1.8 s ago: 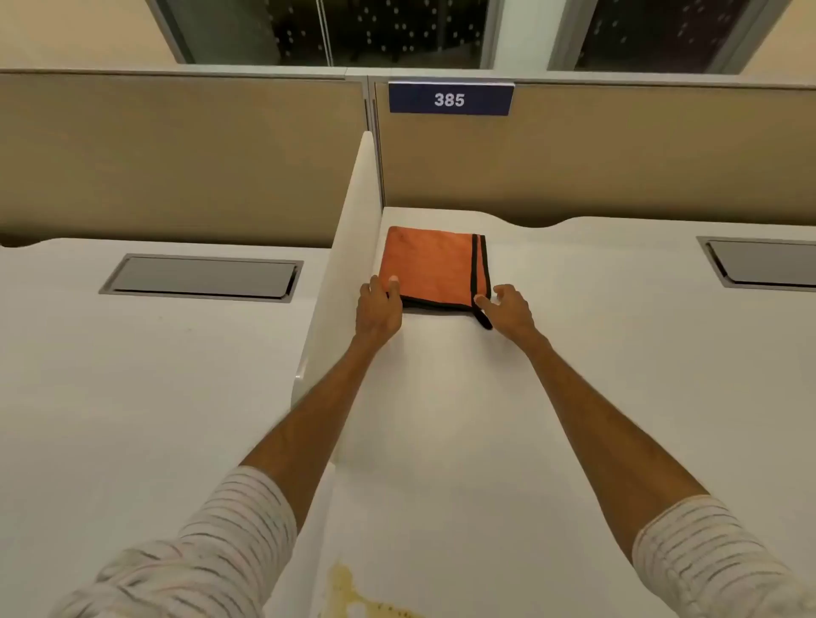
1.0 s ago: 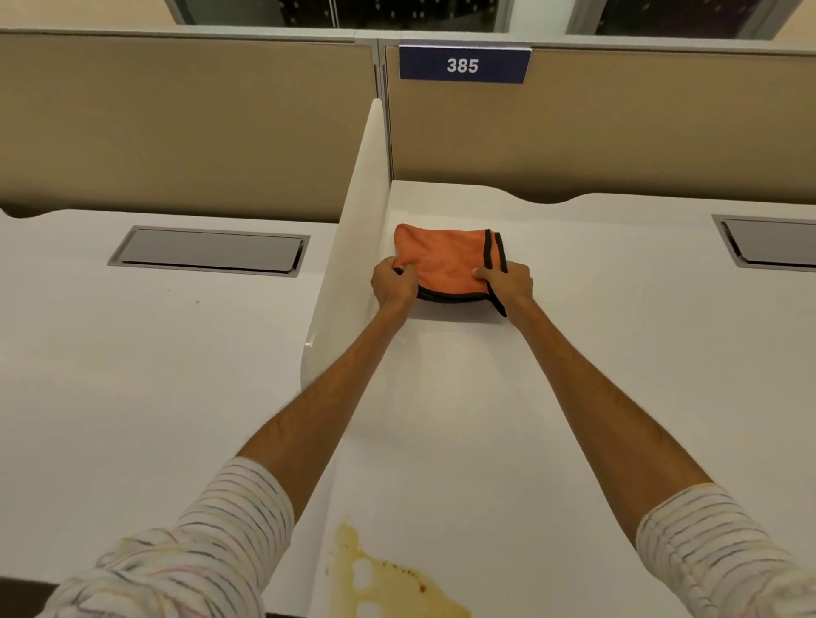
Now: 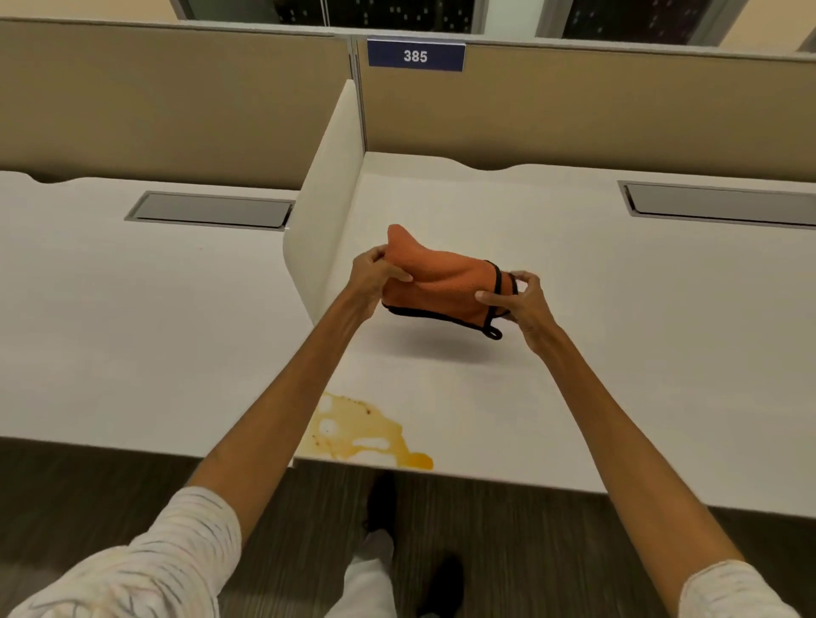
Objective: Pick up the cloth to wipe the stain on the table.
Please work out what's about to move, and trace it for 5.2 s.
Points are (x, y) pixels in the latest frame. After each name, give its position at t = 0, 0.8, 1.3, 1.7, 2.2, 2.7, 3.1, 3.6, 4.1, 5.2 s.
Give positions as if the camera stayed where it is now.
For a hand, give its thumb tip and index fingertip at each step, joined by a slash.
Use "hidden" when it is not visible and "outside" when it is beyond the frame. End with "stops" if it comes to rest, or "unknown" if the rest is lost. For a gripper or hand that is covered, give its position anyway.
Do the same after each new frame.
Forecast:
orange cloth with black trim: (446, 284) (425, 314) (411, 361) (408, 358) (408, 353) (397, 355) (407, 371) (432, 391) (436, 397) (401, 425)
left hand: (414, 285)/(405, 256) (380, 326)/(392, 290) (368, 372)/(377, 353) (330, 349)/(333, 329) (315, 334)/(321, 315) (306, 352)/(318, 332) (301, 352)/(318, 332) (296, 360)/(318, 331) (301, 362)/(316, 341) (269, 397)/(266, 367)
right hand: (476, 298)/(507, 274) (467, 332)/(466, 310) (417, 389)/(438, 387) (379, 382)/(386, 344) (378, 366)/(388, 332) (372, 367)/(377, 337) (383, 383)/(389, 353) (408, 388)/(423, 362) (411, 389)/(427, 365) (377, 412)/(402, 385)

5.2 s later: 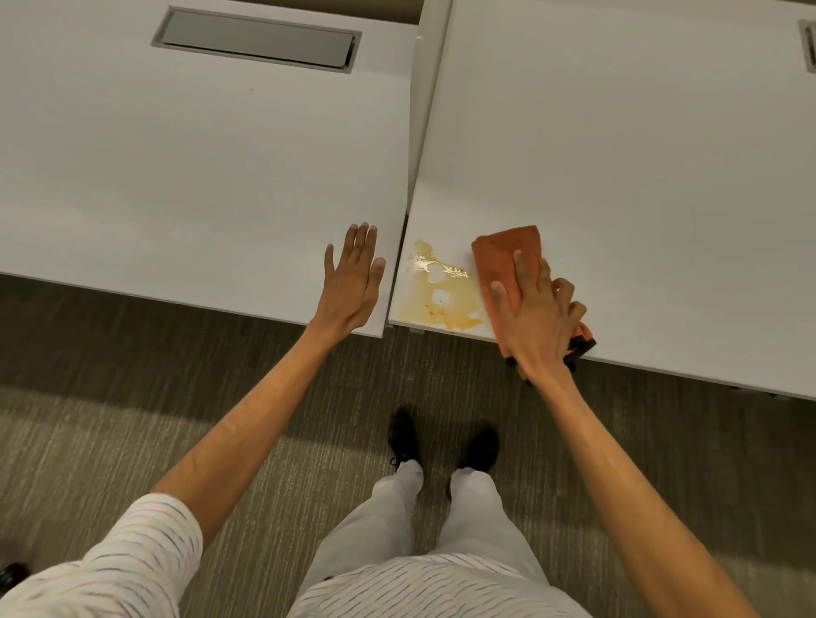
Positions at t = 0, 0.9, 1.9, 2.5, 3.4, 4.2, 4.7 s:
orange cloth with black trim: (525, 299) (512, 296) (505, 284) (475, 265) (472, 280) (457, 299) (481, 295)
left hand: (377, 260)/(369, 228) (393, 282)/(377, 246) (393, 284)/(376, 244) (393, 284)/(373, 247) (369, 236)/(416, 202) (361, 234)/(415, 204) (365, 241)/(414, 207)
right hand: (502, 283)/(526, 257) (489, 278)/(512, 252) (485, 262)/(517, 242) (451, 246)/(482, 221) (451, 255)/(482, 234) (436, 278)/(469, 258) (464, 271)/(497, 255)

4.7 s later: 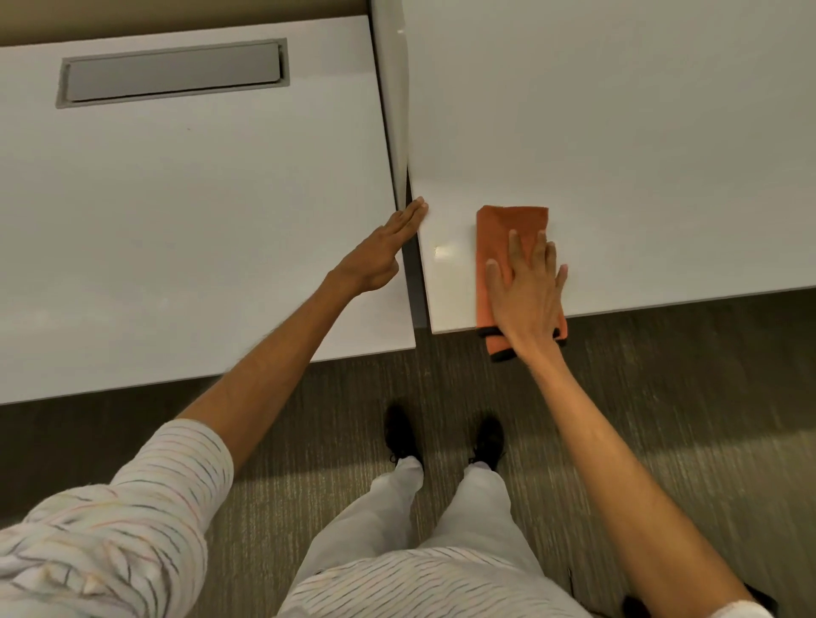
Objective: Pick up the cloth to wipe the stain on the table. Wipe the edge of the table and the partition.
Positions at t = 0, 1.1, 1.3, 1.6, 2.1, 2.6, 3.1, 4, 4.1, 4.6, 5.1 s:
orange cloth with black trim: (518, 279) (482, 247) (515, 270) (672, 257) (471, 219) (473, 260) (482, 269) (604, 271) (598, 276) (577, 302) (538, 315)
left hand: (378, 258)/(420, 208) (392, 252)/(420, 207) (403, 247)/(422, 207) (423, 234)/(425, 206) (401, 214)/(392, 202) (377, 230)/(362, 223) (374, 244)/(356, 228) (514, 247)/(509, 203) (516, 249)/(517, 206) (512, 261)/(528, 232) (516, 260)/(529, 229)
right hand: (495, 260)/(519, 235) (457, 228)/(490, 202) (496, 254)/(524, 224) (658, 234)/(693, 219) (445, 207)/(458, 175) (451, 252)/(446, 218) (459, 270)/(456, 230) (578, 255)/(614, 227) (573, 259)/(614, 235) (562, 285)/(604, 263) (517, 297)/(558, 271)

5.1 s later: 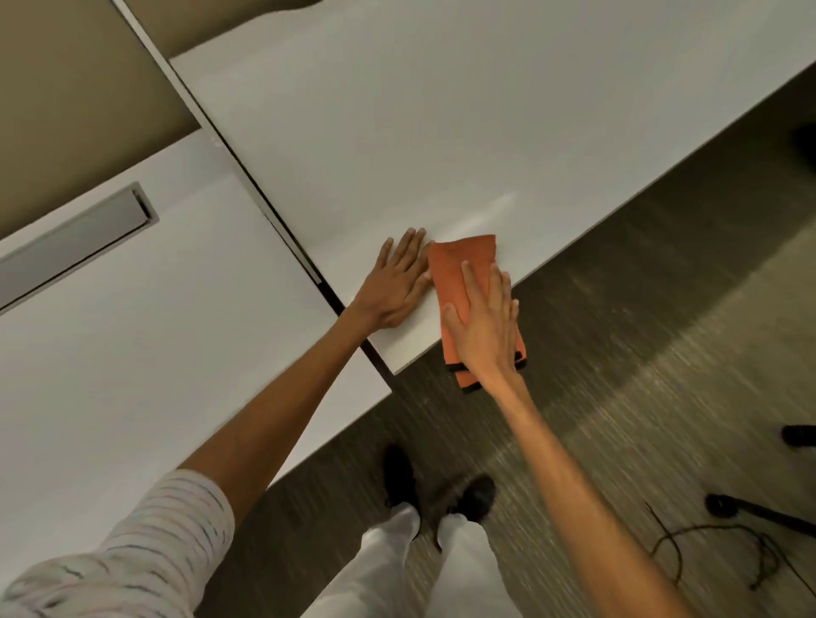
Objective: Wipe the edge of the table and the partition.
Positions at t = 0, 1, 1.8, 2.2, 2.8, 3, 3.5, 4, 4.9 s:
orange cloth with black trim: (474, 308) (514, 285) (475, 328) (486, 322) (485, 322) (420, 370) (447, 351) (470, 335) (431, 365)
left hand: (429, 273)/(428, 240) (431, 277)/(433, 239) (433, 286)/(438, 245) (433, 290)/(441, 248) (432, 291)/(446, 254) stops
right hand: (449, 303)/(469, 263) (503, 280)/(531, 249) (467, 327)/(498, 304) (479, 320)/(513, 295) (486, 314)/(524, 301) (417, 365)/(458, 350) (439, 350)/(474, 338) (465, 329)/(509, 318) (421, 361)/(472, 348)

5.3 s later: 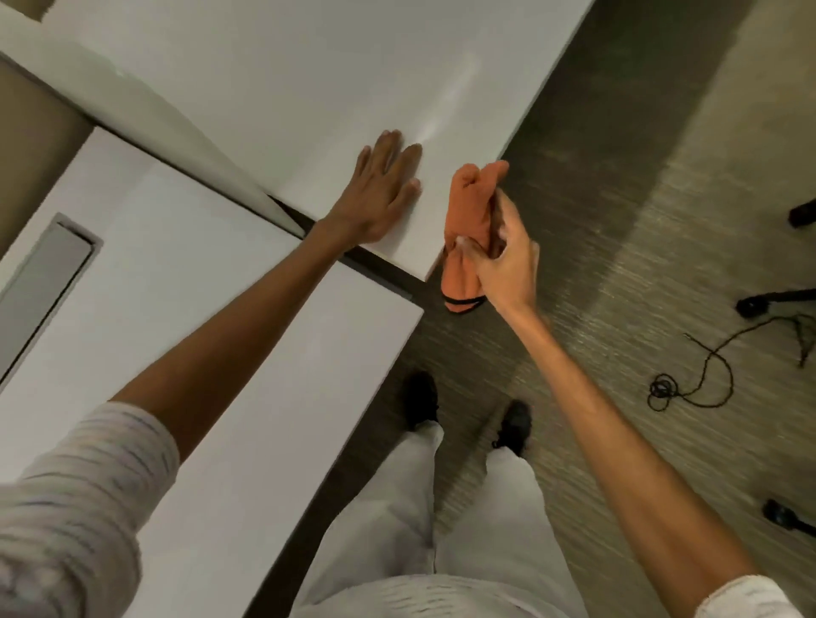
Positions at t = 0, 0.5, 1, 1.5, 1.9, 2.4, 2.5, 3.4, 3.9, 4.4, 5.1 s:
orange cloth with black trim: (469, 236) (428, 193) (356, 185) (334, 208) (341, 204) (331, 211) (371, 237) (330, 214) (354, 230) (333, 215) (367, 123)
left hand: (415, 179)/(409, 145) (418, 268)/(393, 243) (493, 213)/(426, 210) (478, 200)/(419, 211) (477, 190)/(420, 210) (488, 188)/(424, 209) (489, 192)/(427, 208) (485, 197)/(427, 208) (485, 207)/(429, 208) (487, 222)/(428, 210) (481, 212)/(427, 211)
right hand: (458, 243)/(495, 191) (398, 197)/(395, 145) (353, 210)/(311, 189) (355, 242)/(313, 256) (352, 250)/(326, 252) (352, 265)/(333, 265) (396, 285)/(381, 286) (349, 277)/(336, 264) (373, 290)/(361, 278) (346, 274)/(335, 263) (357, 153)/(322, 140)

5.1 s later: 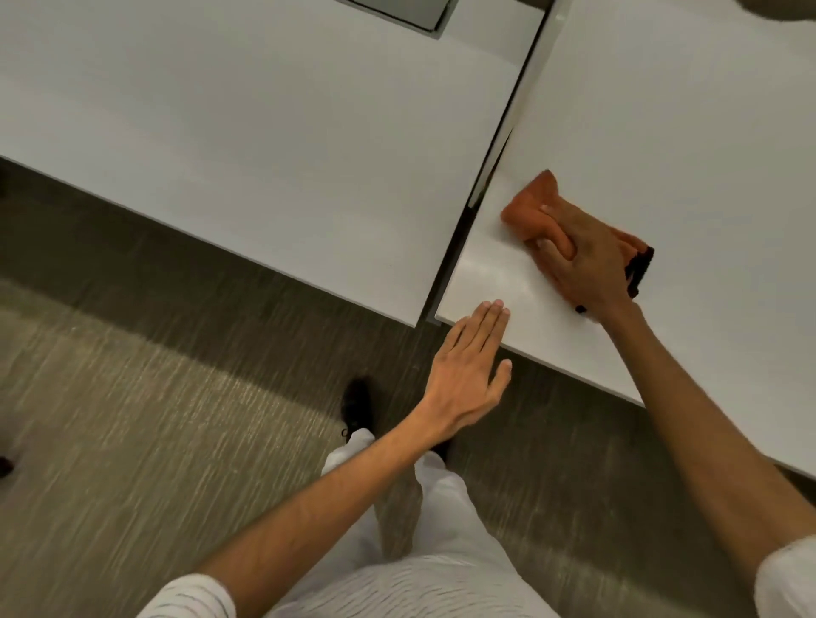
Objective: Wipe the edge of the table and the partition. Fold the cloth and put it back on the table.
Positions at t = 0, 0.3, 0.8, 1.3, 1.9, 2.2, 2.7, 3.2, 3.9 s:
orange cloth with black trim: (574, 242) (602, 307) (523, 248) (610, 307) (600, 350) (643, 363) (578, 271) (656, 312) (590, 306)
left hand: (505, 360)/(500, 309) (508, 343)/(500, 296) (456, 226)/(459, 214) (466, 237)/(470, 216) (493, 276)/(500, 234) (492, 271)/(499, 232) (495, 251)/(500, 227) (521, 250)/(502, 229) (560, 261)/(544, 241)
right hand: (544, 237)/(550, 204) (564, 313)/(573, 274) (482, 244)/(500, 212) (578, 287)/(612, 261) (581, 319)/(621, 312) (628, 331)/(666, 319) (549, 247)/(577, 223) (627, 284)/(657, 259) (581, 284)/(602, 258)

